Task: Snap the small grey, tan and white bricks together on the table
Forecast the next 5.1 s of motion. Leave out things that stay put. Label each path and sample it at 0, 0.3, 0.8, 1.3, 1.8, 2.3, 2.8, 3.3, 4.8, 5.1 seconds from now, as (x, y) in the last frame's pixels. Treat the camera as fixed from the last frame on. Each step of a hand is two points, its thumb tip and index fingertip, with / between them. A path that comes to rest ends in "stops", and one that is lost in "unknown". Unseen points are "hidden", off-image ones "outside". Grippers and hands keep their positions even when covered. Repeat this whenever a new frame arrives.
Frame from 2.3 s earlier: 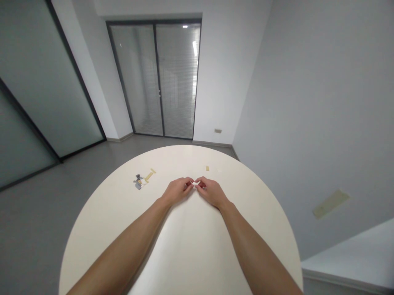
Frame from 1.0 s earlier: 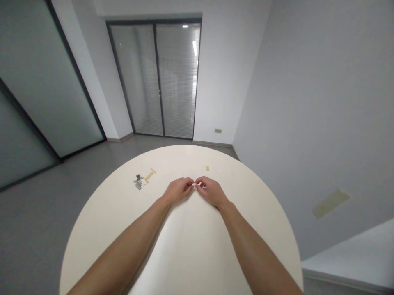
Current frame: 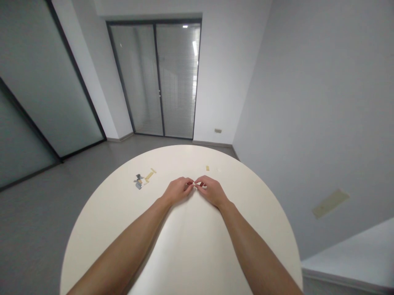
small white brick piece: (196, 184) (196, 184) (196, 184) (196, 184) (196, 184) (195, 186) (202, 182) (214, 178) (220, 169) (220, 169)
right hand: (197, 185)/(195, 184) (197, 186)/(195, 183) (197, 186)/(195, 185) (198, 186)/(195, 185) (197, 186)/(195, 185) (199, 188)/(196, 186) (205, 183)/(203, 183) (216, 179)/(215, 180) (227, 172)/(223, 170) (227, 172)/(224, 168)

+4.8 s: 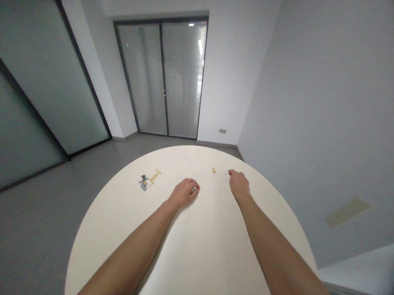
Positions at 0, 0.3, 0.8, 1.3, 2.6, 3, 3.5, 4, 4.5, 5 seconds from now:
long wide tan brick plate: (155, 176) (155, 176) (155, 176) (155, 176) (202, 186) (205, 187) (201, 191) (202, 190) (201, 189) (202, 185)
left hand: (197, 190)/(200, 191) (198, 189)/(200, 191) (197, 189)/(199, 190) (186, 182)/(186, 180) (197, 191)/(204, 185) (199, 195)/(208, 186) (197, 189)/(200, 185) (196, 190)/(201, 186) (197, 189)/(199, 189) (198, 187)/(200, 184)
right hand: (234, 176)/(230, 173) (234, 175)/(230, 171) (228, 181)/(229, 176) (218, 186)/(216, 181) (213, 187)/(212, 182) (207, 189)/(205, 187) (205, 190)/(203, 190) (205, 191)/(203, 190) (206, 189)/(203, 188) (206, 190)/(202, 186)

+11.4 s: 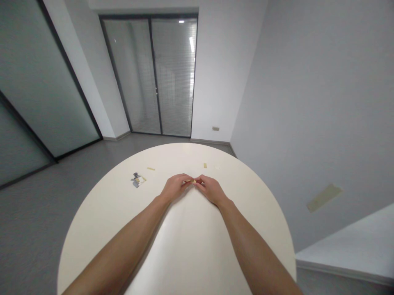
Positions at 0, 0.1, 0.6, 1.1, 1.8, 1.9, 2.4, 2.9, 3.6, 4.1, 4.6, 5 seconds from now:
left hand: (192, 183)/(194, 183) (192, 183)/(194, 183) (192, 183)/(195, 183) (192, 183)/(195, 183) (191, 183)/(193, 182) (191, 183)/(192, 182) (191, 182)/(192, 182) (191, 182)/(194, 175) (192, 182)/(196, 176) (192, 182)/(192, 177) stops
right hand: (195, 184)/(195, 182) (195, 184)/(195, 183) (195, 184)/(195, 183) (196, 184)/(195, 182) (196, 182)/(195, 180) (196, 182)/(195, 180) (196, 183)/(195, 181) (195, 184)/(195, 184) (196, 184)/(194, 182) (196, 183)/(195, 181) (200, 179)/(196, 178) (201, 178)/(197, 177)

